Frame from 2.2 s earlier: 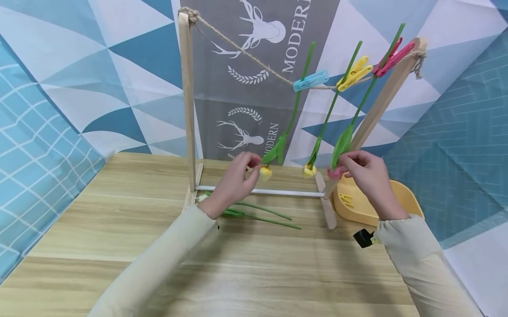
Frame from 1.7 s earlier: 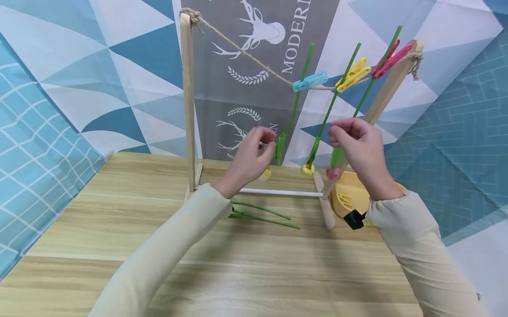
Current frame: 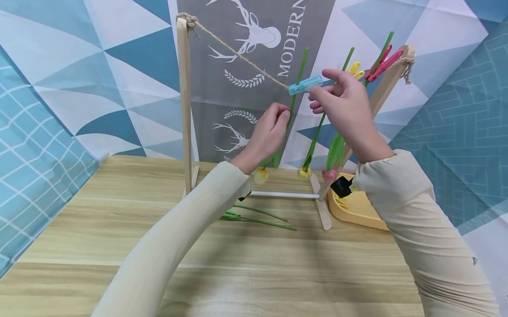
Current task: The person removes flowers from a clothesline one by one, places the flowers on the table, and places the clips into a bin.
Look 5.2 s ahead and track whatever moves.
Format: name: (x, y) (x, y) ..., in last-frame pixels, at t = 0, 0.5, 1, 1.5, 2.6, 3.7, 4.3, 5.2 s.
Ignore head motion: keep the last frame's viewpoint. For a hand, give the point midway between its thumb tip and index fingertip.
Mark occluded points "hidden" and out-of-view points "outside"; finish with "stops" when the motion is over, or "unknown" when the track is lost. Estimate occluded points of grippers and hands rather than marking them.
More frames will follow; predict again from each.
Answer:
light blue clothespin: (305, 85) (302, 89) (303, 90) (303, 90) (303, 90) (344, 93) (365, 135) (367, 173)
yellow-orange tulip: (291, 117) (290, 119) (289, 120) (288, 122) (285, 124) (253, 149) (228, 175) (225, 198)
left hand: (285, 111) (293, 109) (294, 111) (295, 110) (293, 112) (271, 142) (263, 173) (256, 202)
right hand: (312, 76) (309, 78) (307, 80) (308, 81) (308, 82) (353, 89) (374, 136) (374, 175)

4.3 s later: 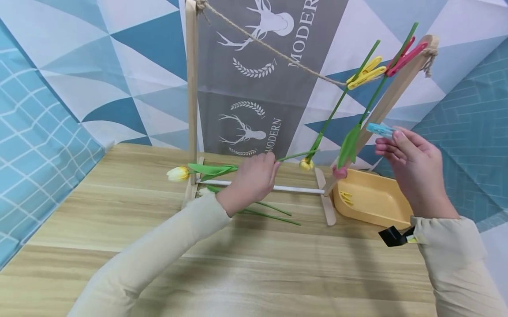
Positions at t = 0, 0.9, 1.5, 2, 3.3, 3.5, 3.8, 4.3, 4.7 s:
light blue clothespin: (380, 130) (378, 170) (366, 181) (354, 183) (344, 189) (344, 189) (344, 188) (344, 187) (348, 189)
yellow-orange tulip: (237, 168) (232, 192) (231, 204) (231, 207) (231, 220) stops
left hand: (270, 167) (262, 196) (260, 205) (259, 213) (259, 224) stops
right hand: (390, 132) (385, 172) (372, 181) (358, 185) (349, 189) (348, 190) (350, 190) (350, 187) (355, 177)

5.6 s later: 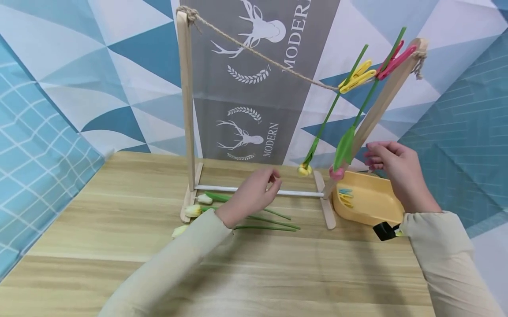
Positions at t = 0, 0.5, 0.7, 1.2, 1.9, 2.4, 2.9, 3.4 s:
pale yellow tulip: (327, 117) (327, 117) (327, 117) (327, 117) (326, 120) (324, 122) (321, 124) (309, 129)
left hand: (276, 181) (295, 142) (305, 129) (322, 110) (334, 107) (337, 108) (336, 109) (322, 118)
right hand: (366, 144) (376, 101) (376, 85) (366, 63) (358, 66) (363, 70) (364, 74) (371, 70)

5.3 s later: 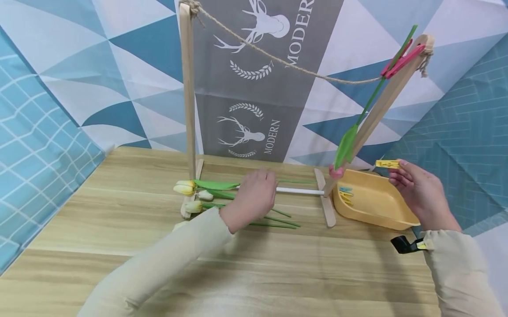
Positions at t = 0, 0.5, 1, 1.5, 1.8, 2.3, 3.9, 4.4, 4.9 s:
yellow clothespin: hidden (379, 185) (371, 195) (368, 198) (365, 199) (361, 202) hidden hidden (355, 207)
pale yellow tulip: (240, 185) (227, 209) (225, 226) (227, 230) (226, 233) (226, 235) (223, 240) (223, 240) (226, 236)
left hand: (268, 185) (253, 210) (247, 230) (246, 236) (244, 238) (246, 240) stops

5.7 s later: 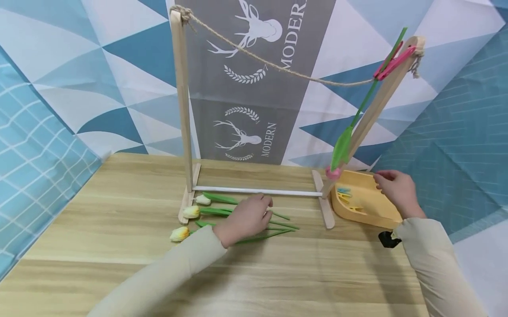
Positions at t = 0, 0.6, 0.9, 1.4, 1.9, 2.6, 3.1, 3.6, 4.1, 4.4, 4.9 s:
red clothespin: (395, 62) (395, 62) (395, 62) (395, 62) (391, 64) (392, 66) (394, 69) (390, 73) (393, 67) (408, 65) (429, 73)
pink tulip: (358, 113) (358, 113) (358, 113) (358, 113) (360, 112) (360, 114) (352, 120) (320, 143) (288, 170) (258, 193) (241, 218)
left hand: (267, 210) (308, 148) (333, 123) (357, 100) (365, 94) (374, 96) (370, 99) (338, 128) (307, 159) (288, 185) (269, 216)
right hand: (374, 174) (404, 118) (425, 76) (408, 43) (395, 48) (400, 53) (405, 56) (401, 59) (409, 55) (428, 55) (450, 66)

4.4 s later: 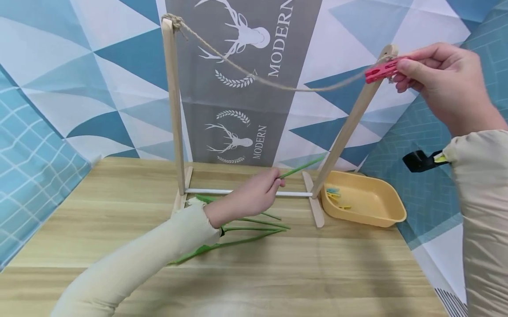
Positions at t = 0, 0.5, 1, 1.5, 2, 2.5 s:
red clothespin: (384, 70) (403, 78) (392, 118) (380, 146) (367, 171) (353, 186)
pink tulip: (250, 193) (233, 218) (219, 239) (214, 245) (212, 254) (213, 255)
left hand: (278, 184) (261, 214) (247, 240) (240, 248) (235, 259) (236, 262)
right hand: (401, 61) (421, 71) (405, 116) (390, 145) (374, 171) (361, 186)

